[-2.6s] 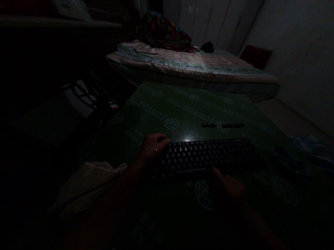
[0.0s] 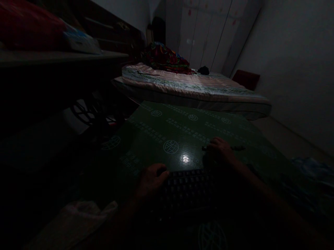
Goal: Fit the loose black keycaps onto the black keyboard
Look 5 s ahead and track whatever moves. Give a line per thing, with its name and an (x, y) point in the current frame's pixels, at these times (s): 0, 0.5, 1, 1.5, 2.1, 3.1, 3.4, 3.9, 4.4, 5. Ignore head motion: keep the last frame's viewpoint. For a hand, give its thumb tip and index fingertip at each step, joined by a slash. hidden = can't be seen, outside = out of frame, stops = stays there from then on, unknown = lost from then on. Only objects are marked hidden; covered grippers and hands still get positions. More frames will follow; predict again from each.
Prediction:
black keyboard: (202, 193) (202, 193) (208, 192) stops
right hand: (210, 150)/(208, 150) (206, 148)/(205, 150) (239, 208)/(232, 200) (231, 207)/(225, 201) (232, 210)/(225, 202) (234, 212)/(225, 202) (234, 212)/(225, 203) (230, 216)/(225, 206) (229, 217)/(225, 205) (233, 217)/(227, 208)

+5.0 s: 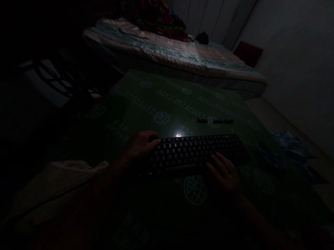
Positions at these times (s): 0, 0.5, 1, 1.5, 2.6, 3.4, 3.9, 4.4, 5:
right hand: (211, 173)/(207, 166) (212, 172)/(209, 165) (212, 173)/(207, 166) (213, 172)/(208, 166) (200, 120)/(198, 121) (216, 165)/(212, 160) stops

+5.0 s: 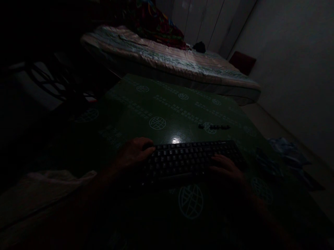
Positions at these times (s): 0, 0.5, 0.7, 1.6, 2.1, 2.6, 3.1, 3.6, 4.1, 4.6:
right hand: (214, 173)/(210, 168) (215, 173)/(210, 169) (215, 173)/(210, 168) (219, 177)/(210, 170) (218, 177)/(210, 168) (220, 182)/(211, 173) (212, 180)/(209, 172) (211, 180)/(209, 173) (211, 179)/(211, 173) (213, 176)/(212, 170)

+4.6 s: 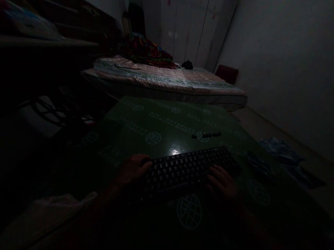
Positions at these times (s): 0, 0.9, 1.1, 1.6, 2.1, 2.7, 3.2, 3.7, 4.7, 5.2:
left hand: (151, 162)/(151, 162) (150, 162)/(150, 162) (150, 162)/(150, 161) (160, 163)/(159, 161) (188, 219)/(192, 221) (191, 224)/(194, 220) (192, 228)/(193, 226) (191, 236)/(193, 233) stops
right hand: (209, 183)/(208, 177) (190, 138)/(191, 134) (195, 136)/(195, 137) (217, 195)/(215, 186) (193, 224)/(182, 198) (191, 228)/(183, 206) (220, 181)/(214, 176) (215, 177)/(210, 174) (216, 178)/(209, 175) (213, 184)/(210, 177)

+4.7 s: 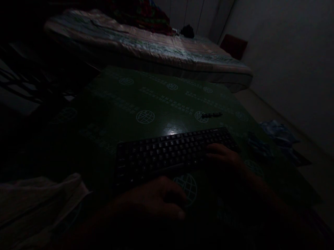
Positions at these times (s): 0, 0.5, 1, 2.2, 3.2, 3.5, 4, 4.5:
black keyboard: (178, 151) (178, 151) (178, 151) (178, 150) (169, 152) (162, 151) stops
left hand: (184, 218)/(186, 212) (185, 219)/(185, 215) (185, 218)/(187, 211) (167, 166)/(172, 157) (172, 169)/(175, 155) (170, 166)/(172, 152) stops
right hand: (213, 160)/(205, 157) (209, 166)/(205, 159) (209, 166)/(207, 159) (233, 153)/(231, 147) (222, 149)/(221, 144) (220, 150)/(218, 145) (218, 150)/(215, 147) (220, 128)/(216, 126)

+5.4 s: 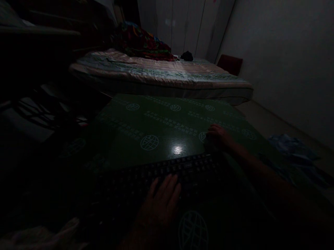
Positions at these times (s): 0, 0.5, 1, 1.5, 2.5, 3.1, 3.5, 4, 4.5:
black keyboard: (167, 186) (165, 185) (166, 185) (166, 185) (167, 185) (167, 185) (167, 184) (172, 180) (171, 182)
right hand: (209, 140)/(206, 140) (213, 191)/(208, 187) (211, 191)/(208, 187) (210, 192)/(208, 188) (214, 201)/(208, 192) (211, 203)/(208, 192) (210, 202)/(207, 191) (212, 229)/(207, 213) (210, 225)/(207, 219)

